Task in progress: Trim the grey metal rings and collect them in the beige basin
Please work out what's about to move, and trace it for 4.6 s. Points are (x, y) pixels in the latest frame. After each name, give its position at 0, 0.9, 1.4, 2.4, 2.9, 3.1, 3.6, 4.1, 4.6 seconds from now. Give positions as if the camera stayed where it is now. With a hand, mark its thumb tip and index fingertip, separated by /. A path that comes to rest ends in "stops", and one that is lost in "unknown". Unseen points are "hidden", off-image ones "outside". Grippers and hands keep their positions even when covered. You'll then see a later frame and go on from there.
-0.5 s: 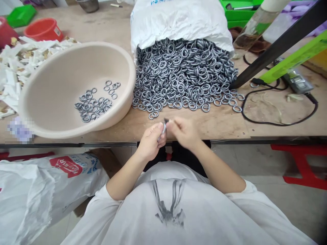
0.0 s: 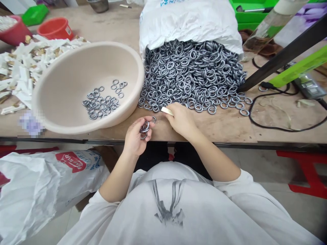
small white-handled trimming knife: (167, 111) (177, 128) (155, 121) (177, 124) (172, 129) (172, 130) (181, 107) (182, 119) (175, 128)
handful of grey metal rings: (144, 132) (167, 137) hidden hidden hidden hidden hidden hidden hidden
grey metal ring: (166, 117) (174, 126) hidden hidden hidden hidden hidden hidden hidden
grey metal ring: (153, 120) (153, 120) (158, 122) (168, 126) (168, 124) (168, 124) (164, 127) hidden hidden
grey metal ring: hidden hidden hidden (178, 105) (178, 105) (178, 105) (175, 113) (171, 121) (171, 123)
left hand: (147, 117)/(151, 119) (176, 122)/(169, 132) unknown
right hand: (165, 113)/(165, 115) (173, 131)/(184, 139) (154, 125)/(153, 120) (172, 126)/(174, 130) (168, 132)/(177, 137) (167, 132)/(178, 138) (178, 109)/(183, 109) (173, 118)/(175, 125) (172, 131)/(183, 138)

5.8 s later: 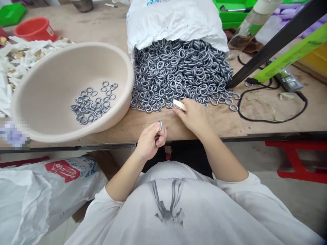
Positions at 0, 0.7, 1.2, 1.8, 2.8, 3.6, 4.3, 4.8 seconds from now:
small white-handled trimming knife: (179, 104) (177, 116) (180, 116) (169, 127) (184, 110) (178, 119) (173, 125) (170, 128)
handful of grey metal rings: (157, 137) (161, 135) (165, 134) (162, 135) (161, 133) (162, 133) stops
grey metal ring: hidden (183, 112) (183, 112) (183, 112) (180, 114) (167, 122) stops
left hand: (164, 123)/(163, 134) (169, 123)/(167, 123) (170, 119)/(167, 133) (168, 121)/(165, 135) (169, 121)/(167, 125) unknown
right hand: (173, 109)/(178, 111) (170, 118)/(169, 121) (173, 118)/(172, 125) (168, 124)/(176, 133) (180, 114)/(179, 115) (169, 119)/(169, 123) (168, 127)/(172, 129) (165, 131)/(175, 136)

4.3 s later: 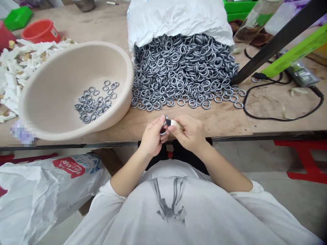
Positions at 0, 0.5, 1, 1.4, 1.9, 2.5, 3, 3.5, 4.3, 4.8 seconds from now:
small white-handled trimming knife: (173, 123) (169, 126) (183, 103) (175, 105) (175, 123) (185, 110) (177, 115) (176, 118) (170, 126) (190, 104)
handful of grey metal rings: (163, 132) (163, 133) (160, 130) (153, 127) hidden hidden hidden (166, 134) (163, 135) (160, 133)
grey metal ring: hidden hidden hidden hidden (166, 118) (162, 113) (169, 116) (170, 118) (166, 121) (162, 122)
left hand: (167, 114)/(165, 127) (168, 115)/(164, 128) (165, 118)/(167, 122) (157, 112)/(156, 120) (166, 116)/(165, 124) (159, 116)/(157, 112) (167, 120)/(165, 120) (171, 117)/(169, 128) (171, 117)/(165, 128) (170, 120)/(166, 130)
right hand: (168, 125)/(172, 128) (164, 130)/(175, 135) (182, 106)/(184, 104) (175, 108)/(176, 106) (165, 124)/(168, 124) (178, 112)/(178, 111) (169, 116)/(169, 121) (169, 119)/(171, 116) (165, 129)/(173, 134) (182, 105)/(186, 108)

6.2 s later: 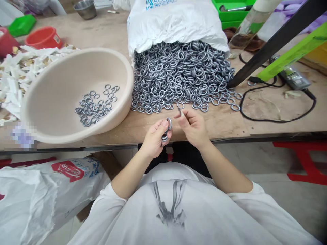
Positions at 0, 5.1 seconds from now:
small white-handled trimming knife: (181, 114) (193, 114)
right hand: (176, 119)/(173, 121) (189, 117)/(189, 115)

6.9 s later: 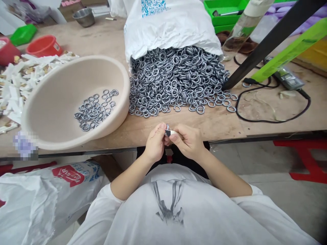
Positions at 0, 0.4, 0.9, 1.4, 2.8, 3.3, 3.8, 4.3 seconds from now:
small white-handled trimming knife: (172, 133) (178, 112) (177, 116) (182, 119) (168, 110) (176, 119) (174, 122) (167, 130)
grey metal ring: (168, 128) (166, 135) hidden hidden hidden hidden hidden hidden
grey metal ring: (177, 108) (177, 108) (171, 122) (171, 130) (147, 127) hidden hidden hidden
grey metal ring: hidden hidden hidden hidden hidden (169, 129) (166, 126) (162, 126)
handful of grey metal rings: hidden hidden hidden hidden (145, 132) (153, 137) (162, 142) (160, 143)
left hand: (167, 122)/(165, 135) (167, 128)/(166, 141) (161, 123)/(162, 123) (173, 126)/(170, 136) (148, 121)/(151, 120) (167, 122)/(168, 135) (166, 123)/(164, 140) (162, 120)/(159, 139)
right hand: (170, 136)/(172, 140) (176, 114)/(177, 118) (172, 118)/(171, 123) (170, 123)/(170, 125) (168, 112)/(169, 112) (167, 120)/(169, 124) (164, 126)/(167, 122) (163, 133)/(173, 139)

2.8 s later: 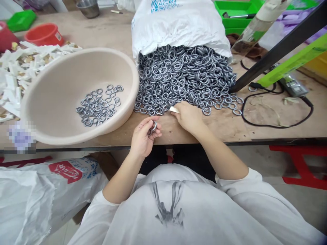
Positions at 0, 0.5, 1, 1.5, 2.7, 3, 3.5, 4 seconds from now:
small white-handled trimming knife: (174, 110) (186, 119) (184, 122) (175, 130) (179, 119) (181, 116) (173, 128) (179, 110)
grey metal ring: hidden (177, 129) (175, 126) (170, 125) hidden hidden hidden hidden
grey metal ring: hidden (177, 115) (177, 115) (177, 115) (173, 125) (170, 125) (170, 125) (160, 124)
handful of grey metal rings: (151, 131) (160, 136) (169, 142) (167, 143) (167, 137) (168, 135) (165, 136) (156, 137)
left hand: (155, 119)/(157, 118) (176, 122)/(175, 134) (175, 123)/(171, 139) (170, 120)/(166, 138) unknown
right hand: (173, 111)/(174, 112) (177, 120)/(177, 124) (175, 125)/(175, 122) (172, 132)/(180, 139) (172, 120)/(169, 124) (175, 121)/(170, 124) (172, 125)/(177, 133) (178, 113)/(179, 112)

